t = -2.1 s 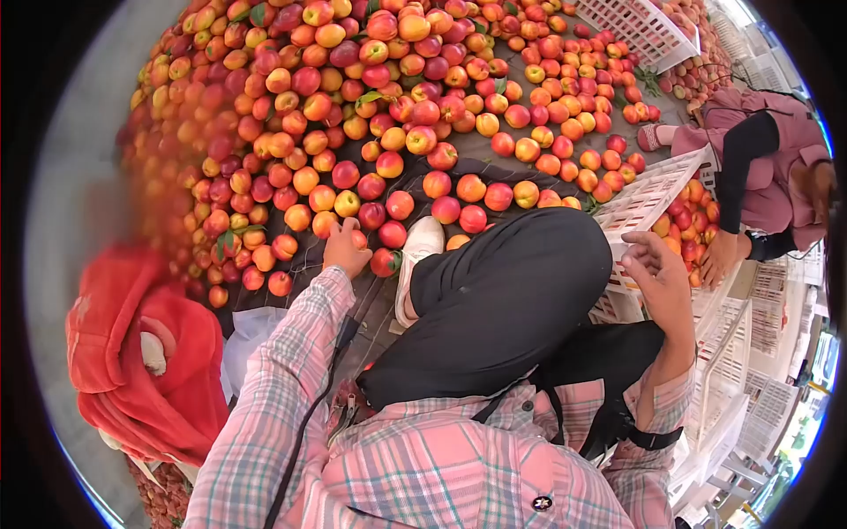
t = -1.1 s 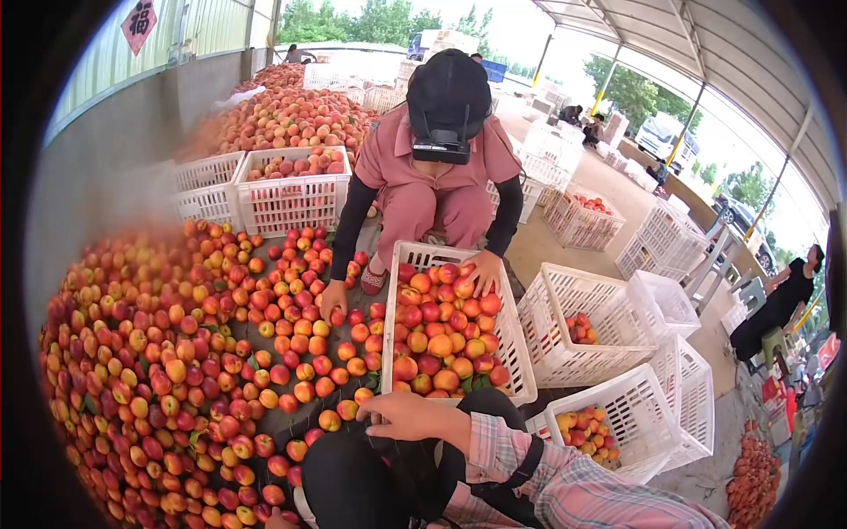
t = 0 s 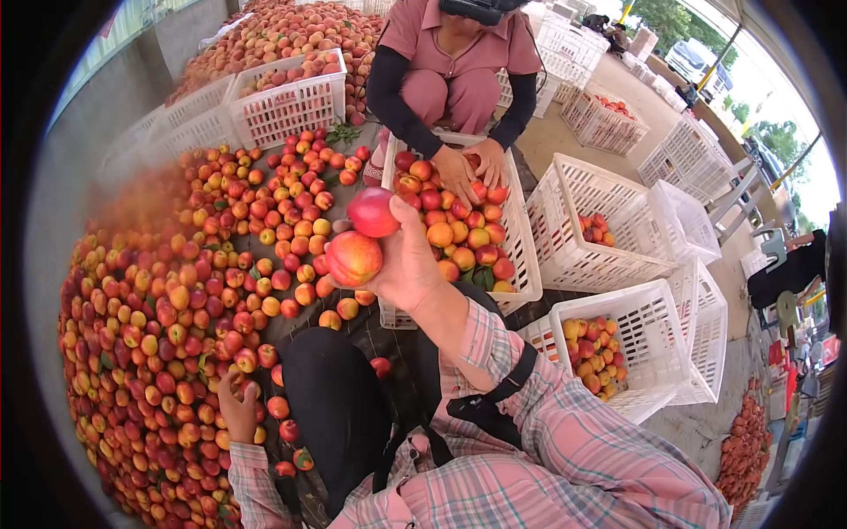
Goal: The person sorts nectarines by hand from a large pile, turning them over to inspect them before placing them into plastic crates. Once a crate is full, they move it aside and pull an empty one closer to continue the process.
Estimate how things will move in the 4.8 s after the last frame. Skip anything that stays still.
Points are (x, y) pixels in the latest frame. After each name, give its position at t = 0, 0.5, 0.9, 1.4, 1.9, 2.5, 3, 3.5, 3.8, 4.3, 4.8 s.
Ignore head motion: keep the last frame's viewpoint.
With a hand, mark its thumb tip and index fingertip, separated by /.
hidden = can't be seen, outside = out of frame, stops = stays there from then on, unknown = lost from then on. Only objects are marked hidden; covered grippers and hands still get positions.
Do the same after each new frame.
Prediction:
pair of yellow-orange nectarines: (242, 454) (242, 454) (242, 454) (241, 455) (256, 449) (217, 405) (219, 396) (227, 392) (231, 388) (285, 316) (457, 228)
pair of yellow and red nectarines: hidden hidden hidden hidden hidden hidden hidden hidden hidden (226, 455) (198, 424)
left hand: (249, 387)/(235, 373) (331, 487)/(316, 486) (312, 448)/(303, 464) (266, 455)/(233, 438) (267, 445)/(238, 441) (241, 426)/(194, 405) (230, 439)/(223, 452) (237, 432)/(228, 446) (225, 419)/(214, 427) (201, 434)/(208, 425) (180, 448)/(191, 414)
right hand: (400, 195)/(358, 203) (463, 202)/(457, 209) (427, 176)/(424, 169) (310, 300)/(306, 287) (227, 421)/(222, 412) (215, 356)/(212, 386) (216, 352)/(217, 373) (219, 369)/(218, 381) (219, 363)/(219, 382) (295, 278)/(269, 295) (448, 195)/(451, 211)

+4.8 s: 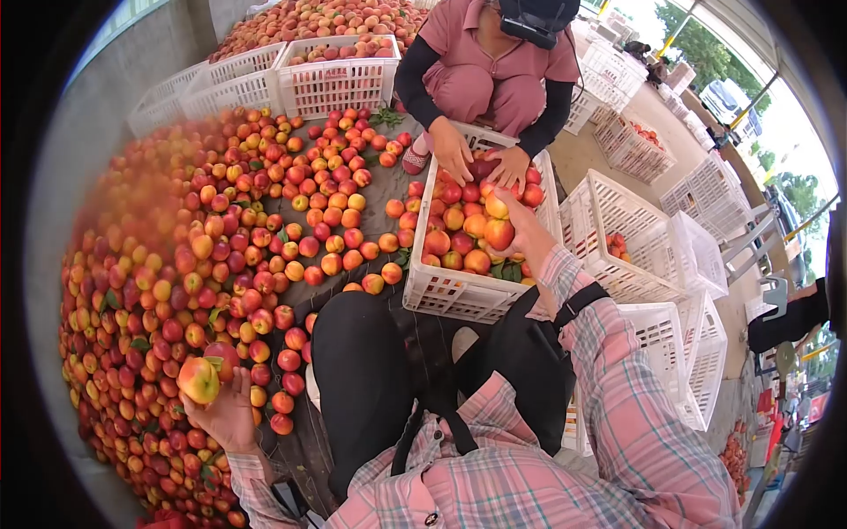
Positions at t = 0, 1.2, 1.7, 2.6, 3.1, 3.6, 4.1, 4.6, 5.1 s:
pair of yellow and red nectarines: (208, 373) (486, 226) hidden hidden hidden hidden hidden hidden hidden
yellow-orange nectarine: hidden (244, 418) (244, 404) (487, 202) hidden hidden hidden hidden hidden
pair of red-orange nectarines: hidden (287, 394) (287, 394) (287, 394) (287, 394) (285, 395) (289, 376) (332, 289) (391, 274)
left hand: (183, 396)/(202, 362) (254, 395)/(234, 385) (253, 397)/(233, 401) (250, 384)/(236, 367) (269, 378)/(261, 374) (301, 389)/(284, 378) (287, 362)/(286, 358) (307, 256)/(345, 264) (393, 275)/(372, 232)
right hand: (496, 188)/(493, 204) (487, 209)/(472, 208) (486, 187)/(489, 185) (484, 192)/(489, 192) (423, 197)/(428, 186) (418, 207)/(417, 198) (384, 225)/(382, 217) (327, 271)/(319, 237) (399, 252)/(366, 273)

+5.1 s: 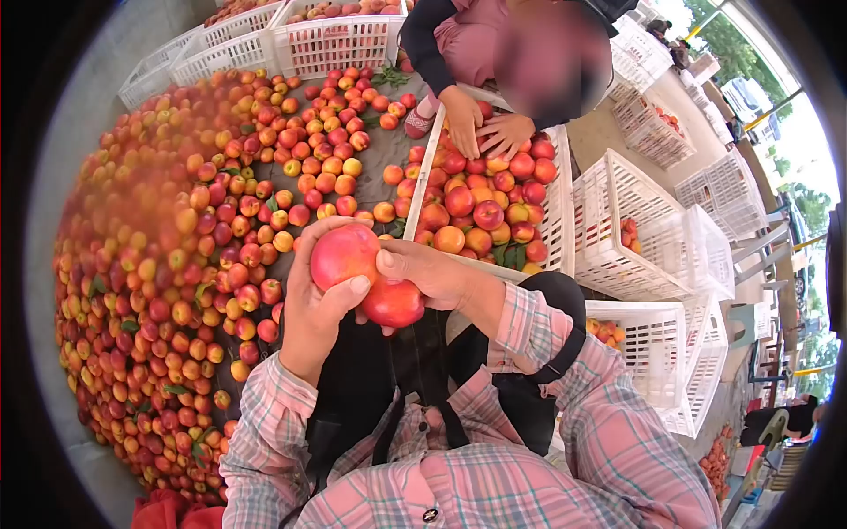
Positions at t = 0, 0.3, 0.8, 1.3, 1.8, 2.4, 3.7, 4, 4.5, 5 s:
pair of red-orange nectarines: (367, 275) (379, 278) (371, 268) (516, 216) hidden hidden hidden hidden hidden hidden
pair of orange-red nectarines: hidden hidden (201, 465) (231, 445) (225, 406) (359, 285) hidden hidden hidden hidden
handful of red and yellow nectarines: hidden hidden hidden hidden hidden hidden (265, 296) (252, 275) (286, 264) (430, 234)
left hand: (368, 279)/(347, 220) (397, 298)/(364, 222) (285, 334)/(250, 292) (245, 431)/(222, 436) (241, 402)/(226, 405) (390, 322)/(392, 248) (265, 293)/(275, 279) (270, 287)/(253, 263) (316, 278)/(294, 205) (288, 275)/(256, 221)
right hand: (376, 249)/(343, 264) (406, 238)/(367, 249) (413, 205)/(366, 232) (525, 180)/(515, 193) (503, 171)/(505, 168) (393, 217)/(359, 223) (449, 207)/(460, 197) (417, 208)/(417, 205) (318, 208)/(265, 231) (458, 202)/(428, 200)

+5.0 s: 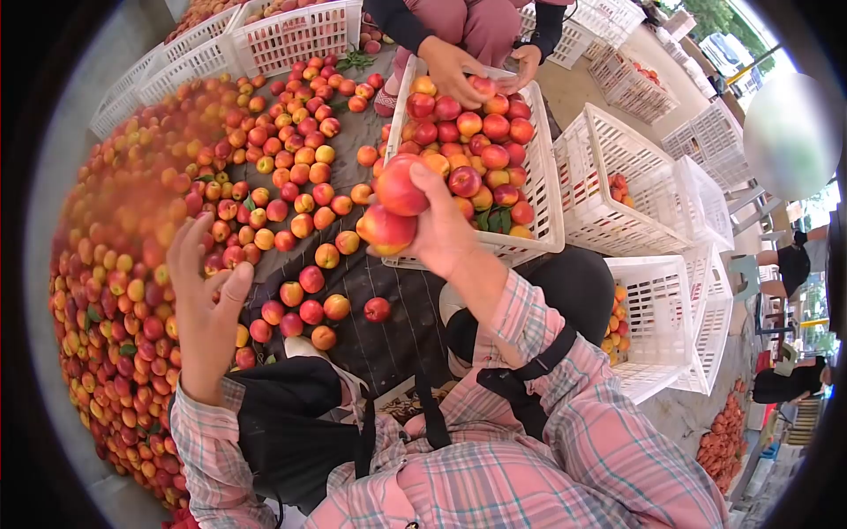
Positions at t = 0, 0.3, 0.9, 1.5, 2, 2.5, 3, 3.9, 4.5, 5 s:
handful of red and yellow nectarines: (396, 205) (497, 176) (510, 151) hidden hidden hidden hidden hidden hidden hidden
deep red nectarine: (377, 309) (377, 309) (377, 309) (377, 309) (271, 271) (168, 282) (192, 309) (294, 297) (301, 272) (305, 275)
orange-red nectarine: (291, 294) (291, 294) (291, 294) (291, 294) (291, 294) (287, 293) (250, 266) (292, 231) (302, 218) (310, 220)
orange-red nectarine: (311, 279) (311, 279) (311, 279) (311, 279) (311, 279) (309, 276) (268, 227) (394, 222) (418, 126) (422, 129)
left hand: (247, 267)/(211, 218) (206, 241)/(194, 218) (215, 248)/(205, 225) (195, 248)/(185, 228) (199, 268)/(189, 262) (156, 262)/(166, 251) (186, 272)/(198, 272) (269, 231)/(310, 239) (301, 221)/(316, 219) (310, 222)/(321, 217)
right hand: (418, 166)/(391, 170) (517, 142)/(501, 150) (496, 155)/(517, 143) (330, 295)/(322, 268) (263, 261)/(269, 255) (286, 310)/(291, 281) (284, 205)/(248, 229) (381, 253)/(385, 214) (407, 139)/(422, 114) (409, 146)/(424, 110)

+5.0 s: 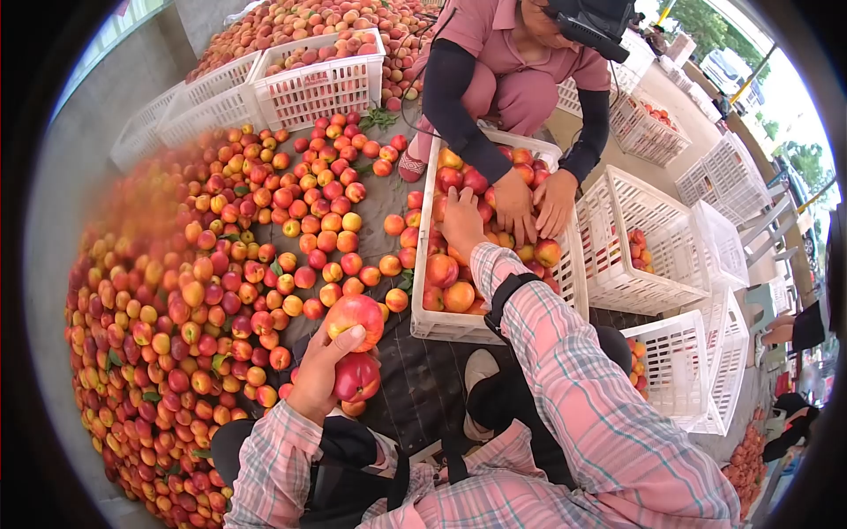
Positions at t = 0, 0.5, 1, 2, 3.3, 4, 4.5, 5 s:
deep red nectarine: (355, 377) (361, 385) (374, 379) (375, 357) (513, 249) hidden hidden hidden
orange-red nectarine: (355, 323) (367, 342) (492, 279) hidden hidden hidden hidden hidden
yellow nectarine with red blush: (366, 376) (366, 376) (366, 376) (366, 376) (366, 376) (360, 369) (275, 350) (252, 352)
left hand: (357, 328)/(363, 315) (367, 335)/(376, 330) (364, 327)/(384, 337) (373, 333)/(384, 329) (257, 315)/(269, 307) (209, 336)/(217, 323) (266, 368)/(246, 332) (246, 346)/(261, 337)
right hand: (439, 223)/(453, 187) (402, 327)/(389, 272) (480, 277)/(476, 254) (501, 240)/(507, 242) (502, 255)/(521, 226) (364, 385)/(351, 369) (282, 321)/(276, 353) (352, 333)/(337, 321)

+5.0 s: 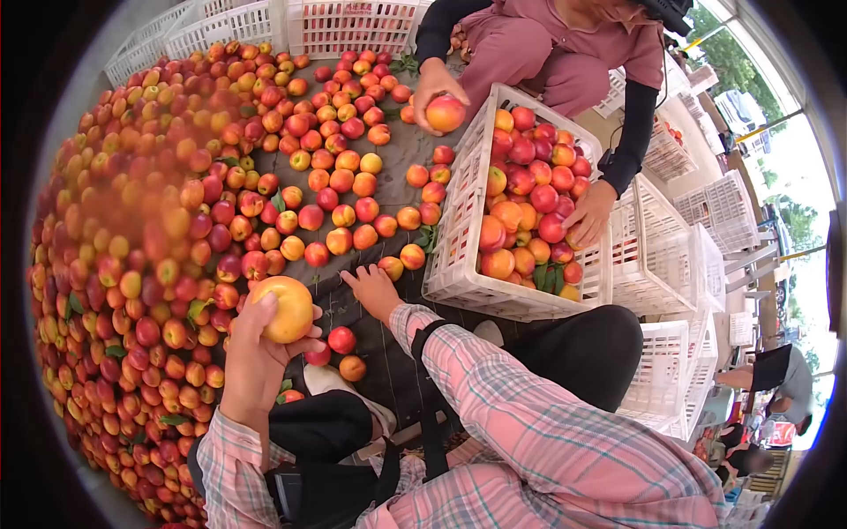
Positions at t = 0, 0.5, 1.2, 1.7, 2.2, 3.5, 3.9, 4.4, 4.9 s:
yellow nectarine with red blush: (281, 309) (332, 314) (496, 297) (491, 289) (501, 296) (504, 303) (567, 303) (566, 259) (569, 260)
red and yellow nectarine: (367, 278) (379, 294) hidden hidden hidden hidden hidden hidden hidden
orange nectarine: hidden (514, 270) (527, 258) (509, 266) stops
left hand: (272, 300)/(287, 288) (286, 271)/(320, 266) (451, 270)/(438, 246) (453, 266)/(440, 247) (464, 272)/(448, 250) (465, 272)/(449, 252) (524, 322)/(494, 281) (441, 281)/(444, 272) (426, 287)/(429, 276)
right hand: (359, 288)/(345, 272) (388, 259)/(364, 296) (524, 274)/(524, 246) (523, 239)/(540, 212) (531, 236)/(542, 220) (522, 240)/(546, 222) (507, 306)/(505, 263) (543, 271)/(556, 245) (550, 266)/(570, 236)

